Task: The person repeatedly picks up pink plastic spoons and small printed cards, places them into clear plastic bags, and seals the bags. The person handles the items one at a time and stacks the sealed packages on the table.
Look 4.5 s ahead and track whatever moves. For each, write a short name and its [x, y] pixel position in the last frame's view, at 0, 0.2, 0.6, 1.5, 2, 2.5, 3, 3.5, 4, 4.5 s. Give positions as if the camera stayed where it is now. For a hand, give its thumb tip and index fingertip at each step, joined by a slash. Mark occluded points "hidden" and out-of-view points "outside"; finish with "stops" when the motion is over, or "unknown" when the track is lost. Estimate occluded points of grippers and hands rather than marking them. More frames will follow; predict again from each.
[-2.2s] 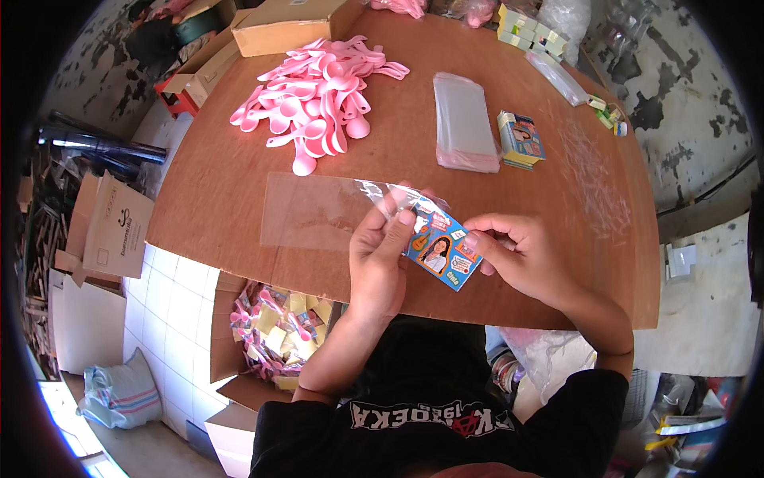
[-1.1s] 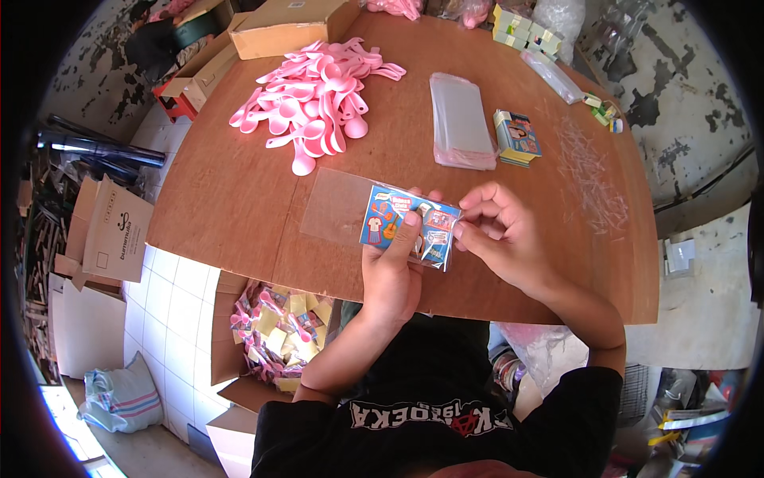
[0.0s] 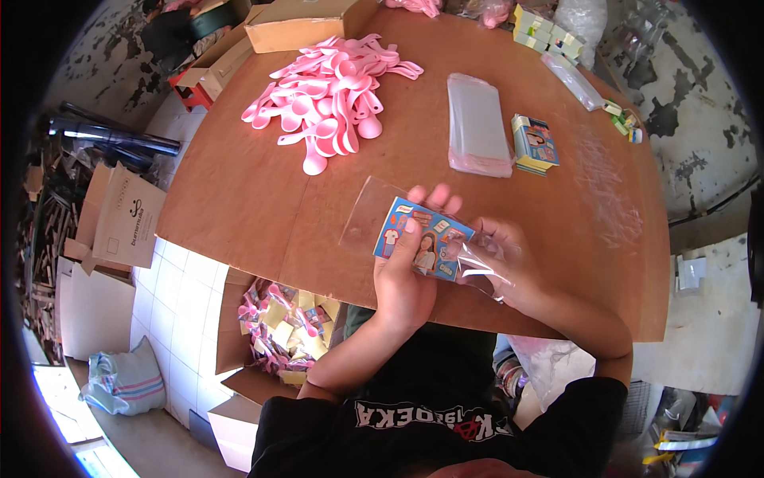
clear plastic bag: [424, 239] [430, 244] [384, 233] [314, 254] [352, 241] [351, 213] [342, 214] [368, 214] [374, 219] [376, 221]
blue printed card: [424, 240] [422, 240] [361, 223] [284, 238] [320, 219] [315, 200] [311, 204] [332, 200] stops
pink plastic spoon: hidden hidden hidden [402, 75] [426, 79] [468, 235] [442, 237] [430, 230] stops
left hand: [413, 221]/[427, 189] [414, 223]/[425, 191] [376, 219]/[389, 194] [288, 229]/[296, 204] [320, 209]/[332, 187] [284, 186]/[316, 167] [275, 193]/[311, 171] [296, 185]/[332, 165] [310, 182]/[342, 168] [322, 179]/[349, 167]
right hand: [457, 240]/[451, 243] [451, 245]/[442, 250] [425, 258]/[425, 229] [410, 74]/[420, 73] [436, 79]/[438, 77] [518, 262]/[506, 248] [496, 269]/[487, 253] [462, 266]/[451, 259] [467, 268]/[450, 258] [474, 265]/[464, 260]

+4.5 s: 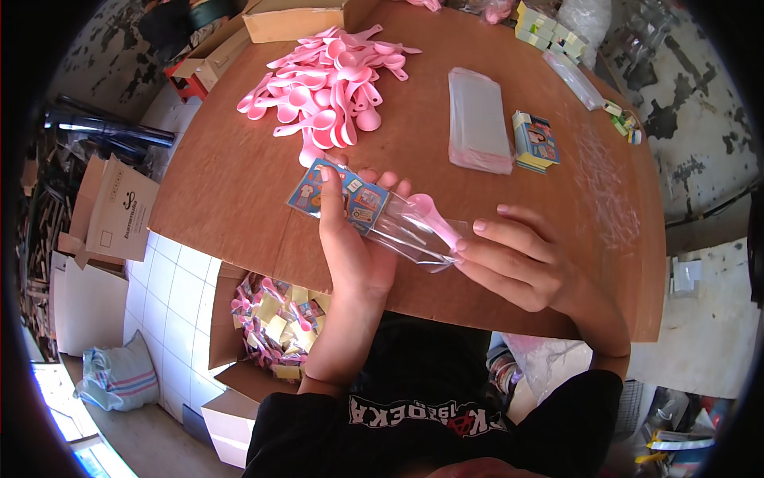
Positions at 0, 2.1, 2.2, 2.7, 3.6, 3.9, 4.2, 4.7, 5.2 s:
clear plastic bag: [377, 215] [498, 259] [507, 251] [502, 267] [508, 264] [480, 239] [500, 232] [488, 199] [455, 185]
blue printed card: [338, 195] [489, 305] [498, 289] [492, 296] [482, 309] [473, 279] [464, 252] [481, 217] [451, 223]
pink plastic spoon: [438, 222] [495, 271] [507, 264] [498, 272] [485, 286] [478, 259] [489, 242] [508, 203] [476, 193]
left hand: [323, 171]/[351, 159] [489, 230]/[490, 205] [497, 235]/[503, 209] [491, 242]/[501, 227] [484, 242]/[498, 224] [466, 222]/[469, 201] [490, 216]/[487, 206] [489, 238]/[445, 154] [458, 220]/[434, 163]
right hand: [477, 263]/[467, 259] [531, 236]/[526, 232] [538, 247]/[532, 245] [528, 231]/[531, 213] [618, 204]/[610, 201] [623, 162]/[619, 152] [564, 211]/[567, 166] [523, 191]/[519, 184] [494, 183]/[480, 165]

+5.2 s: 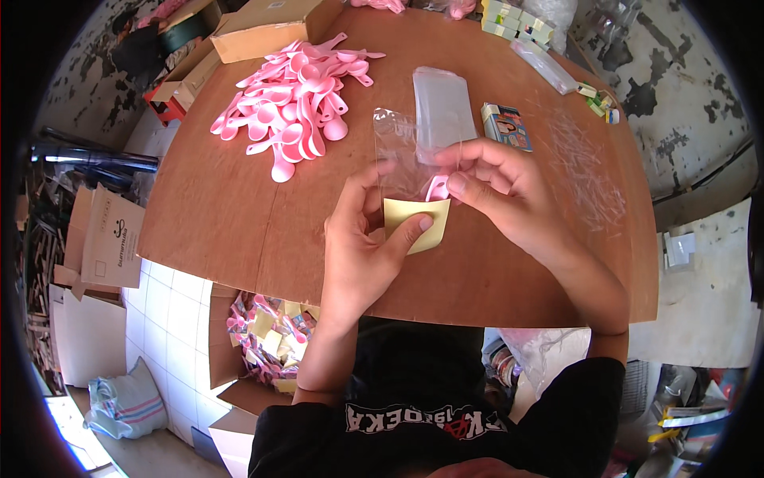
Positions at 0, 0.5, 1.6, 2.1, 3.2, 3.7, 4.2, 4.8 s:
clear plastic bag: [415, 185] [413, 214] [404, 229] [403, 230] [165, 308] hidden hidden hidden
blue printed card: [415, 223] [415, 242] [402, 239] [401, 242] [168, 310] hidden hidden hidden
pink plastic spoon: [437, 190] [432, 204] [420, 204] [420, 203] hidden hidden hidden hidden
clear plastic bag: hidden hidden hidden hidden [445, 117] [449, 117] [446, 113] [349, 216]
left hand: [424, 220]/[394, 165] [387, 198]/[388, 189] [368, 204]/[382, 194] [372, 209]/[383, 198] [159, 313]/[147, 298] [177, 308]/[167, 306] [414, 260]/[416, 243] [375, 214]/[381, 191]
right hand: [452, 178]/[438, 162] [443, 190]/[433, 187] [445, 198]/[431, 199] [433, 209]/[430, 201] [468, 187]/[463, 159] [460, 140]/[460, 142] [473, 130]/[472, 125] [495, 163]/[501, 146]

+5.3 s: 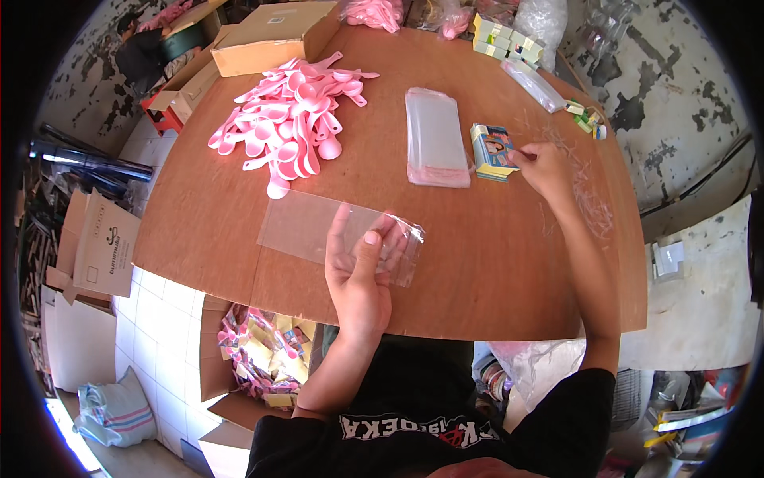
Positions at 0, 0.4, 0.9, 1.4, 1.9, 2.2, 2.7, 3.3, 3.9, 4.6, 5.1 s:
clear plastic bag: [340, 238] [334, 232] [325, 233] [330, 234] [346, 239] [337, 245] [374, 245] [373, 256] [363, 256] [295, 271] [281, 266]
blue printed card: [498, 147] [508, 164] [433, 243] [417, 265] [400, 262] [383, 249] [377, 244] [375, 259] [346, 250] [261, 253] [241, 249]
left hand: [369, 234]/[348, 209] [376, 237]/[353, 208] [362, 228]/[346, 200] [379, 239]/[366, 207] [399, 243]/[388, 215] [375, 232]/[378, 215] [417, 254]/[416, 234] [359, 245]/[358, 209] [367, 246]/[370, 213] [264, 247]/[268, 227] [242, 243]/[251, 227]
right hand: [509, 151]/[523, 156] [523, 168]/[526, 173] [471, 244]/[462, 235] [448, 259]/[439, 252] [439, 251]/[431, 246] [440, 249]/[429, 235] [425, 246]/[420, 230] [413, 261]/[408, 260] [400, 264]/[397, 253] [370, 77]/[367, 63] [373, 82]/[378, 77]

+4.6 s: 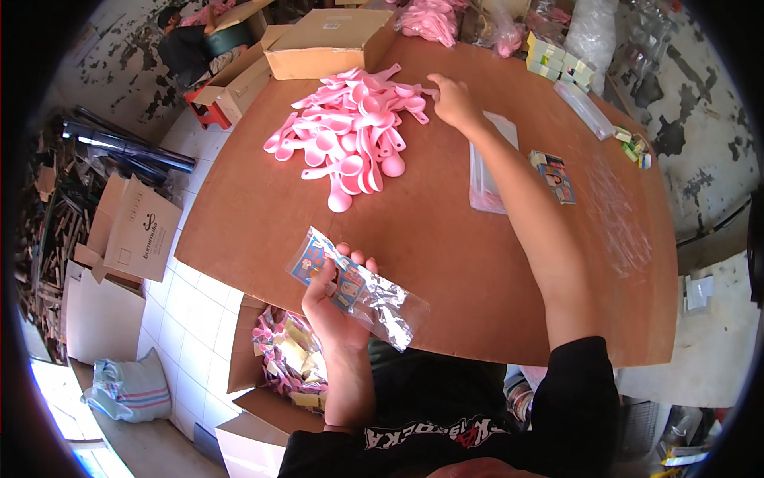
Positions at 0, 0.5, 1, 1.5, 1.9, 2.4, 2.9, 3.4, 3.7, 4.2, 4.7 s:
clear plastic bag: [357, 288] [344, 282] [351, 266] [377, 270] [386, 276] [491, 244] [535, 231] [502, 295] [505, 312] [520, 311] [496, 279]
blue printed card: [328, 270] [312, 267] [317, 258] [352, 261] [351, 265] [448, 223] [536, 221] [489, 338] [490, 335] [491, 330] [492, 324]
pink plastic spoon: [420, 91] [422, 85] [457, 282] [444, 284] [445, 286] [517, 247] [530, 238] [494, 308] [481, 309] [487, 306] [493, 303]
left hand: [327, 261]/[331, 241] [304, 256]/[314, 240] [284, 250]/[305, 227] [319, 256]/[351, 228] [316, 261]/[350, 225] [374, 257]/[383, 225] [470, 284]/[452, 232] [493, 273]/[497, 259] [499, 289]/[506, 266] [502, 296]/[519, 272] [481, 265]/[478, 242]
right hand: [432, 94]/[429, 79] [436, 100]/[441, 95] [484, 294]/[473, 288] [477, 300]/[465, 276] [482, 303]/[471, 269] [560, 239]/[546, 234] [567, 209]/[563, 211] [537, 262]/[543, 259] [530, 276]/[533, 266] [553, 273]/[552, 269] [633, 192]/[636, 181]

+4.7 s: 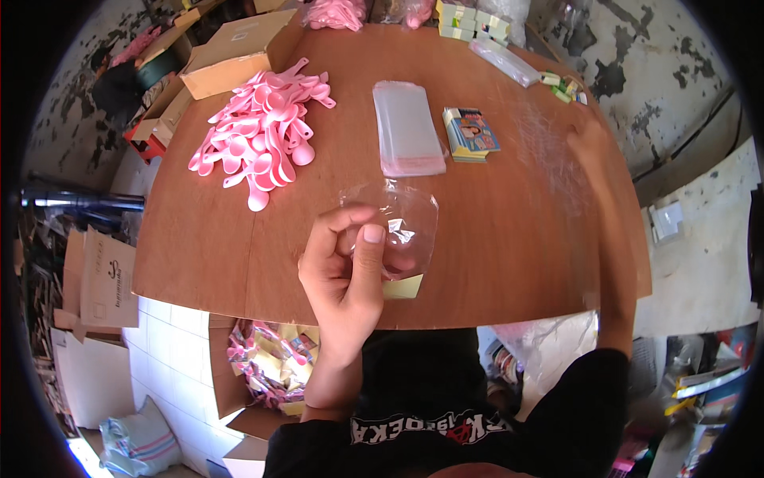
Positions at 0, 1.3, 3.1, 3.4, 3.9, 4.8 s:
pink plastic spoon: [398, 263] [379, 234] hidden hidden hidden hidden
clear plastic bag: hidden [400, 130] [403, 127] [386, 131] [310, 236] [301, 238]
left hand: [372, 226]/[367, 203] [370, 229]/[371, 211] [305, 365]/[307, 348] [365, 318]/[371, 265] [347, 238]/[353, 217] [337, 233]/[337, 212]
right hand: [561, 127]/[563, 116] [424, 218]/[412, 207] [419, 147]/[431, 149] [421, 164]/[421, 161] [465, 140]/[477, 130] [494, 145]/[503, 152]

